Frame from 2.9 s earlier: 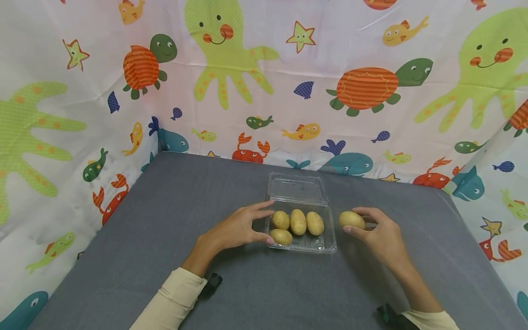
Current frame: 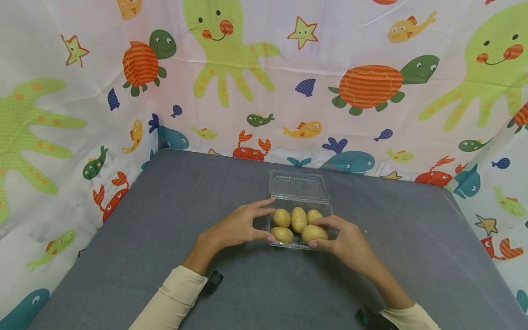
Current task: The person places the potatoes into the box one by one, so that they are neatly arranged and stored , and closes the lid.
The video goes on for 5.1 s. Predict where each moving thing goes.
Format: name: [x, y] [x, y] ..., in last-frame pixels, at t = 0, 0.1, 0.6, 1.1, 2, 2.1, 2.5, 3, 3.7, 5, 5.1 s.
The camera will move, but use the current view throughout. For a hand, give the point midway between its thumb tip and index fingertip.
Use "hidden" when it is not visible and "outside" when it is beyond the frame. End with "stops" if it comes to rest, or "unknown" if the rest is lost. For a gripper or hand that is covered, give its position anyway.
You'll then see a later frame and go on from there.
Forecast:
clear plastic box's hinged lid: [299, 185] [299, 185] [299, 185] [299, 185] [299, 185] [299, 185] [299, 185] [299, 185] [300, 178] [305, 193] [306, 198]
right hand: [311, 232] [311, 232] [311, 233] [311, 234] [315, 229] [318, 225] [328, 210] [329, 201] [330, 197] [340, 202] [341, 203]

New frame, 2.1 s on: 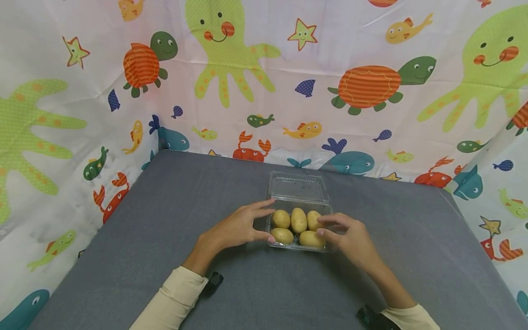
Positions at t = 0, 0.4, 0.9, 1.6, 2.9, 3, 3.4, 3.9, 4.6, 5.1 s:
clear plastic box's hinged lid: [299, 186] [299, 186] [299, 186] [300, 179] [305, 193] [306, 198] [305, 204] [304, 212] [302, 220] [301, 222]
left hand: [277, 223] [277, 223] [277, 223] [277, 223] [278, 222] [275, 221] [270, 197] [274, 204] [275, 220] [276, 225]
right hand: [318, 226] [328, 211] [329, 201] [330, 197] [340, 203] [341, 204] [343, 205] [340, 214] [336, 223] [334, 227]

